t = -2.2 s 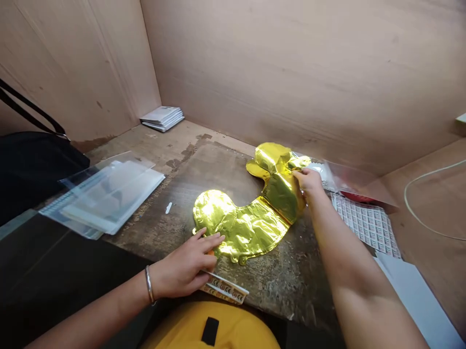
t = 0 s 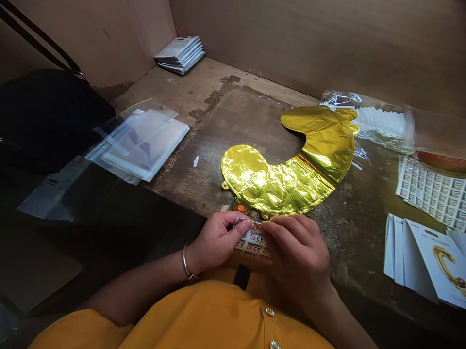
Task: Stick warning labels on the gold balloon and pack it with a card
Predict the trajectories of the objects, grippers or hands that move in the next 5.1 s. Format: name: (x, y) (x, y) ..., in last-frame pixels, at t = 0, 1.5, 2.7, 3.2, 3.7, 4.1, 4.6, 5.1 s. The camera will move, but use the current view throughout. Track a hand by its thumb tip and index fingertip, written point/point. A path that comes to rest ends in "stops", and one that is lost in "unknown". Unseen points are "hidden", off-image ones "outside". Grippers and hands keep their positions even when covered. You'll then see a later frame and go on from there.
gold foil letter balloon: (307, 176) (307, 176) (298, 172) (296, 170) (301, 169) stops
left hand: (254, 222)/(254, 234) (242, 219)/(245, 224) (241, 221)/(243, 219) (241, 220)/(245, 218) (239, 220)/(241, 219) (235, 219)/(237, 220) (239, 219)/(239, 220) (251, 222)/(241, 223)
right hand: (267, 230)/(261, 229) (283, 209)/(282, 209) (251, 196)/(252, 199) (248, 196)/(253, 198) (255, 202)/(245, 197) (251, 202)/(245, 203) (255, 185)/(261, 201) (258, 203)/(258, 187)

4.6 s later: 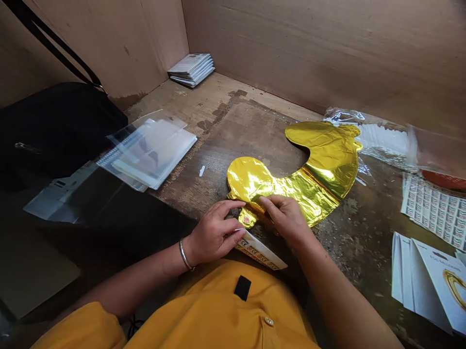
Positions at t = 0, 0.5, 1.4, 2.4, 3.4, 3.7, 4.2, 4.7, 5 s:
sheet of CE warning labels: (258, 253) (262, 255) (264, 249) (254, 265) (252, 262) (250, 261) (251, 262) (246, 257) (263, 257)
left hand: (243, 232)/(243, 232) (255, 235)/(244, 235) (252, 229)/(252, 232) (260, 243)/(255, 250) (261, 244)/(253, 252) (265, 244)/(253, 250) (259, 242)/(254, 249) (257, 242)/(257, 240) (244, 240)/(249, 244)
right hand: (260, 198)/(266, 214) (262, 215)/(263, 200) (327, 190)/(324, 182) (263, 236)/(260, 237) (263, 243)/(257, 240) (263, 244)/(258, 243) (263, 240)/(257, 239) (263, 249)/(257, 247) (268, 207)/(269, 211)

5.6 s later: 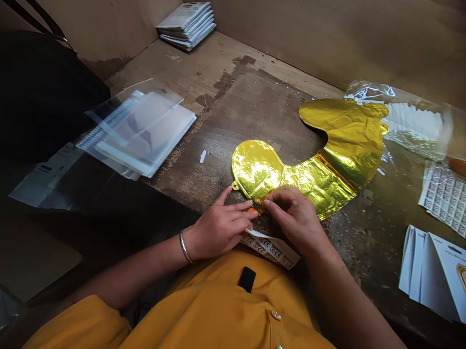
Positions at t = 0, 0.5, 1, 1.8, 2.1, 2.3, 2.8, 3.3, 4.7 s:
gold foil letter balloon: (324, 174) (324, 175) (326, 176) (325, 177) (326, 177) (326, 178) (322, 180) (320, 180) (316, 181)
sheet of CE warning labels: (268, 248) (268, 248) (267, 249) (267, 248) (274, 250) (276, 252) (277, 253) (279, 250) outside
left hand: (245, 229)/(250, 231) (245, 230)/(250, 230) (245, 229)/(251, 230) (241, 231)/(246, 233) (245, 231)/(248, 232) (250, 230)/(252, 231) (256, 230)/(253, 229) (251, 228)/(254, 233) (364, 314)/(354, 273)
right hand: (267, 200)/(267, 205) (264, 200)/(264, 205) (261, 193)/(271, 192) (265, 206)/(259, 206) (266, 194)/(274, 209) (272, 185)/(281, 206) (275, 201)/(276, 193) (370, 122)/(365, 131) outside/(449, 339)

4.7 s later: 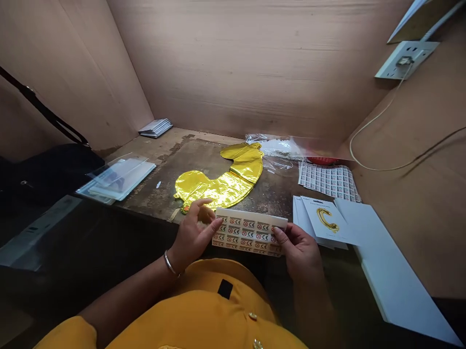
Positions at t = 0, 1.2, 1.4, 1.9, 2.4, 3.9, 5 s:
sheet of CE warning labels: (249, 233) (171, 203) (160, 203) (173, 206) (176, 218) (174, 227) (174, 227)
left hand: (219, 220)/(211, 202) (164, 202)/(167, 199) (152, 199)/(155, 196) (158, 205)/(159, 206) (168, 206)/(164, 210) (189, 214)/(191, 218) (190, 213)/(192, 217)
right hand: (273, 228)/(271, 227) (188, 203)/(189, 189) (179, 199)/(178, 193) (189, 208)/(189, 207) (196, 208)/(197, 216) (199, 206)/(196, 201) (201, 214)/(192, 208)

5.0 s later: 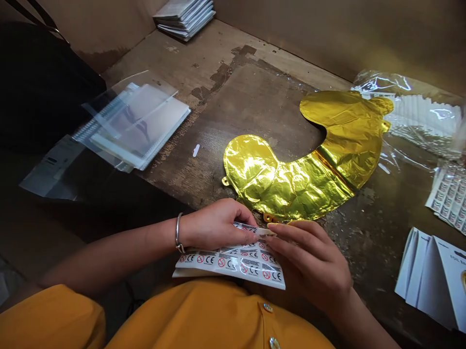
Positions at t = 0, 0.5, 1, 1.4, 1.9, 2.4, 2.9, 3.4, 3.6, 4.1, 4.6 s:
gold foil letter balloon: (320, 173) (320, 173) (320, 173) (314, 168) (313, 169) (312, 169) (316, 170) (318, 171) (320, 173) stops
sheet of CE warning labels: (233, 259) (234, 257) (218, 223) (214, 225) (214, 225) (213, 226) (214, 228) (208, 226) (212, 225) (210, 224) (220, 230)
left hand: (258, 239)/(258, 240) (258, 238)/(256, 239) (242, 224)/(242, 228) (237, 223)/(239, 227) (238, 224)/(238, 228) (237, 224)/(238, 227) (238, 223)/(238, 226) (225, 224)/(224, 227) (227, 224)/(226, 227) (222, 224)/(223, 226) (235, 226)/(236, 228)
right hand: (278, 247)/(268, 240) (277, 240)/(269, 234) (277, 197)/(275, 199) (257, 198)/(256, 199) (256, 196)/(256, 198) (254, 196)/(254, 198) (258, 187)/(269, 185) (251, 216)/(241, 204) (249, 211)/(239, 202) (250, 207)/(242, 205) (260, 186)/(261, 201)

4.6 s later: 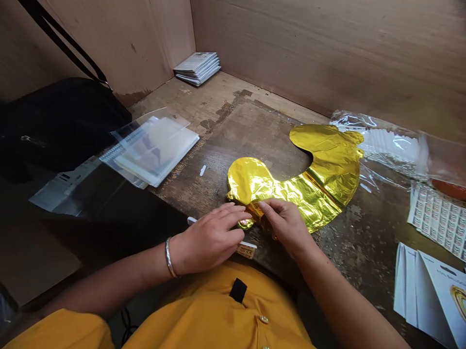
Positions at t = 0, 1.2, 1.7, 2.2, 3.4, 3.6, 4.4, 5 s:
gold foil letter balloon: (309, 192) (311, 189) (308, 196) (299, 188) (306, 191) stops
sheet of CE warning labels: (224, 241) (234, 246) (237, 246) (244, 251) (239, 256) (235, 259) (232, 263) (231, 263)
left hand: (238, 237)/(238, 240) (245, 234)/(247, 237) (244, 231)/(249, 235) (251, 234)/(249, 237) (249, 239)/(246, 242) (251, 242)/(250, 244) (257, 245)/(250, 247) (254, 244)/(249, 246)
right hand: (259, 202)/(260, 215) (287, 209)/(282, 209) (375, 149)/(368, 150) (300, 192)/(298, 175) (270, 241)/(268, 236) (268, 240)/(264, 231) (265, 254)/(259, 240) (268, 252)/(260, 236)

